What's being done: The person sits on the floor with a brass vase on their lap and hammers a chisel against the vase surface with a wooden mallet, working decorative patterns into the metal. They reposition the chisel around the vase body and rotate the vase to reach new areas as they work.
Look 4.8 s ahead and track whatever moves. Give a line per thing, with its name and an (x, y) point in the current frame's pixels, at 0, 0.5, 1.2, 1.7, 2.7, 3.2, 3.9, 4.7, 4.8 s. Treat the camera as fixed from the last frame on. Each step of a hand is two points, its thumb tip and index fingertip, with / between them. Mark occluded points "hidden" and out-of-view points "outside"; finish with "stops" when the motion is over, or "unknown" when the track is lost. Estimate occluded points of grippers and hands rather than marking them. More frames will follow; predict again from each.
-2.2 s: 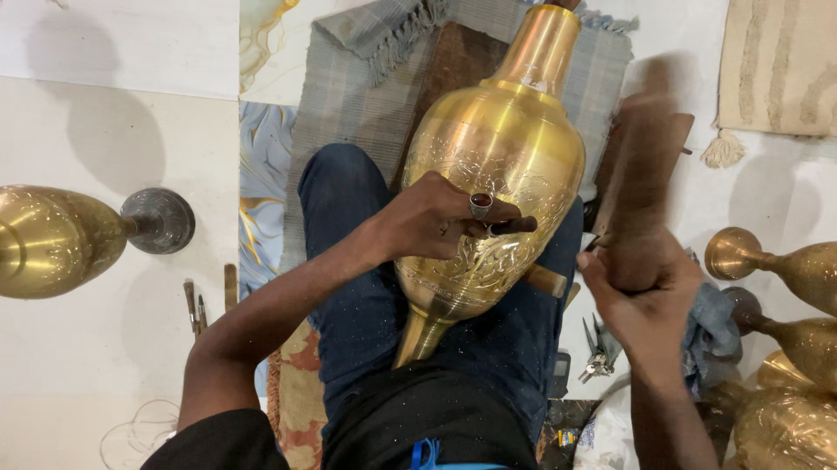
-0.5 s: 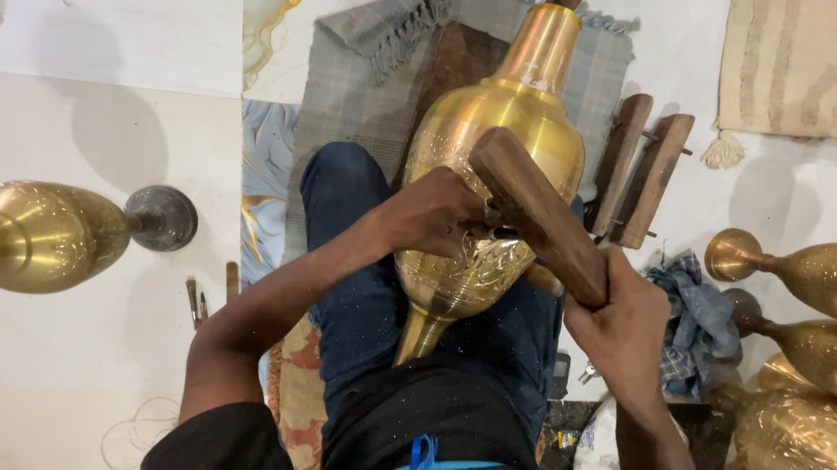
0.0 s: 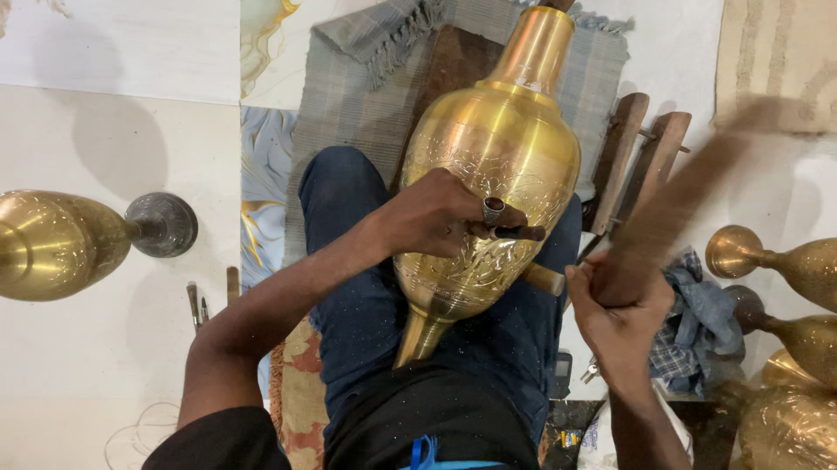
wooden mallet stick: (683, 198) (677, 197) (545, 223) (627, 245) (541, 219) (533, 191) (510, 194) (533, 169) (551, 165)
small dark metal chisel: (517, 234) (516, 233) (498, 231) (462, 165) (482, 218) (485, 216) (475, 218) (487, 211) (485, 210)
left hand: (466, 236)/(495, 225) (464, 234)/(487, 227) (464, 232)/(525, 212) (472, 201)/(482, 161) (448, 215)/(479, 209) (449, 217)/(490, 207) (441, 207)/(491, 201) (446, 216)/(494, 200) (442, 214)/(492, 198)
right hand: (572, 269)/(591, 257) (568, 276)/(587, 264) (572, 278)/(589, 263) (542, 297)/(558, 284) (566, 289)/(591, 276) (563, 274)/(585, 257) (560, 274)/(577, 256) (561, 261)/(583, 246) (563, 263)/(586, 248)

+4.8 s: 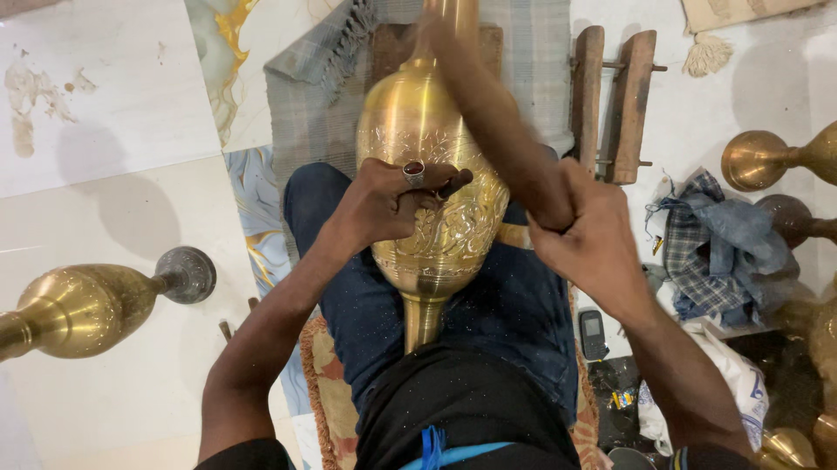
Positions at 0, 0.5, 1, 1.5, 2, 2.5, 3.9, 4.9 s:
wooden mallet stick: (497, 124) (459, 157) (484, 132) (459, 163) (519, 124) (550, 122) (661, 95) (584, 147)
small dark metal chisel: (452, 185) (443, 193) (454, 185) (442, 193) (456, 185) (457, 186) (482, 184) (512, 188)
left hand: (414, 201)/(453, 172) (411, 201)/(449, 171) (422, 196)/(451, 174) (419, 197)/(452, 174) (423, 193)/(451, 172) (418, 204)/(454, 173) (439, 198)/(479, 167) (460, 202)/(479, 191)
right hand: (537, 216)/(555, 195) (534, 224)/(542, 197) (534, 217)/(544, 195) (533, 223)/(546, 200) (526, 221)/(537, 197) (528, 221)/(540, 200) (551, 210)/(567, 189) (569, 219)/(586, 204)

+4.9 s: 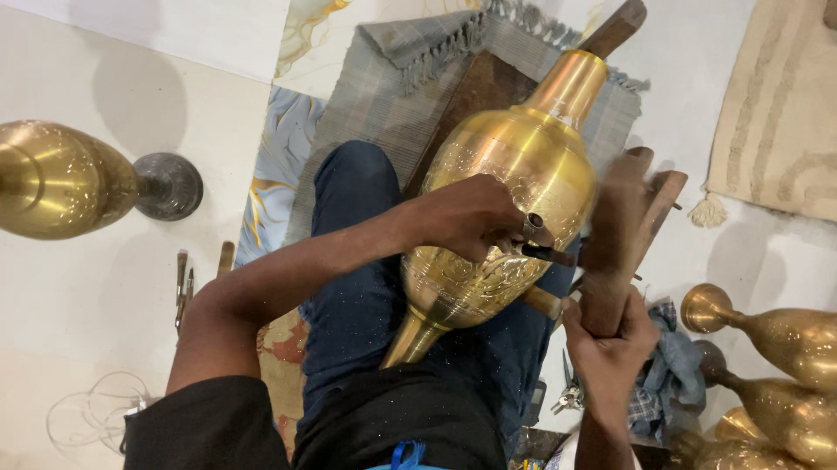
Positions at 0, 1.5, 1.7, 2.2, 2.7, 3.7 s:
wooden mallet stick: (615, 245) (569, 260) (627, 281) (625, 265) (556, 259) (563, 249)
small dark metal chisel: (544, 253) (526, 242) (532, 243) (526, 243) stops
left hand: (490, 243)/(513, 242) (488, 233)/(508, 229) (492, 232)/(530, 232) (485, 231)/(489, 227) (472, 229)/(525, 228) (471, 233)/(517, 230)
right hand: (575, 300)/(595, 294) (555, 321)/(574, 313) (542, 325)/(563, 316) (551, 307)/(570, 302) (541, 314)/(559, 307) (552, 308)/(570, 302)

